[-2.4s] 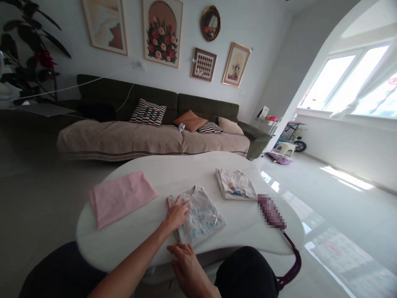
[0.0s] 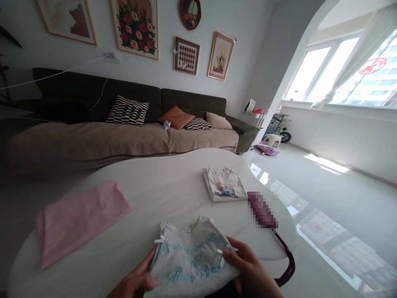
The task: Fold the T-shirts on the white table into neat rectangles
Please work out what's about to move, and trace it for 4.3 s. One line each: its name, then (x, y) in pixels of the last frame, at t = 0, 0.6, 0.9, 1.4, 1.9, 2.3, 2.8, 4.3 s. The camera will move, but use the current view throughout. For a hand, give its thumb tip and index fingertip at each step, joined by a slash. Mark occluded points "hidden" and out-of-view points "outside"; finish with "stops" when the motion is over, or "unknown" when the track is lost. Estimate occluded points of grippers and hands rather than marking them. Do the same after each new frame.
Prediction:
light grey T-shirt with blue lettering: (191, 258) (224, 182) stops
pink T-shirt with colorful print: (82, 219) (82, 219) (82, 219) (117, 216) (155, 256) (149, 275) outside (133, 239)
left hand: (151, 278)/(167, 244) (215, 196)/(209, 190) (182, 208)/(182, 204) (122, 234)/(122, 225) (141, 220)/(144, 217) (156, 257)/(162, 265) (68, 241)/(83, 238) (123, 235)/(118, 223)

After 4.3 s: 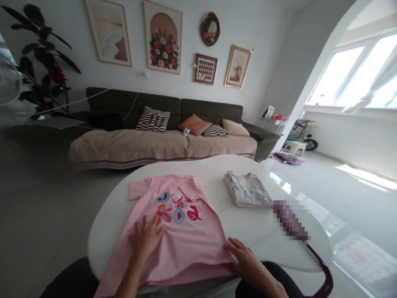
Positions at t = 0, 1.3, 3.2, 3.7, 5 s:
pink T-shirt with colorful print: (172, 229) (177, 224) hidden (178, 223) (179, 220)
left hand: (164, 224)/(159, 214) (177, 218)/(175, 206) unknown
right hand: (233, 259)/(224, 244) (186, 201)/(186, 192) (197, 188)/(200, 181) (197, 188)/(200, 181) (190, 187)/(192, 179)

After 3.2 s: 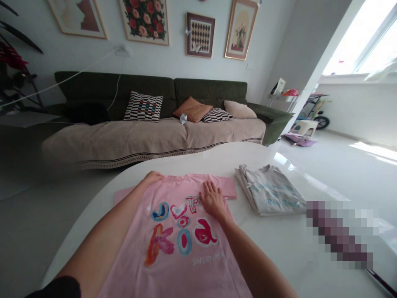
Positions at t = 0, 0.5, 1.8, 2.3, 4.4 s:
right hand: (201, 194)/(205, 183) (201, 194)/(204, 183) (191, 193)/(194, 181) (209, 194)/(212, 183) outside

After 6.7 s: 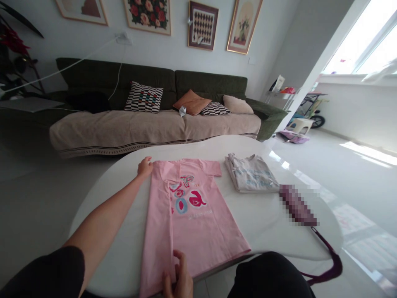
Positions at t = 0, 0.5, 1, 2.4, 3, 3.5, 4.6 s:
pink T-shirt with colorful print: (188, 214) (187, 212) (185, 213) (190, 214) (175, 215) (177, 217) (174, 215)
left hand: (153, 164)/(154, 160) (155, 166)/(153, 165) (157, 175)/(159, 170) (163, 178)/(161, 170) (163, 178)/(160, 170) (164, 178)/(161, 170) (160, 176)/(161, 170)

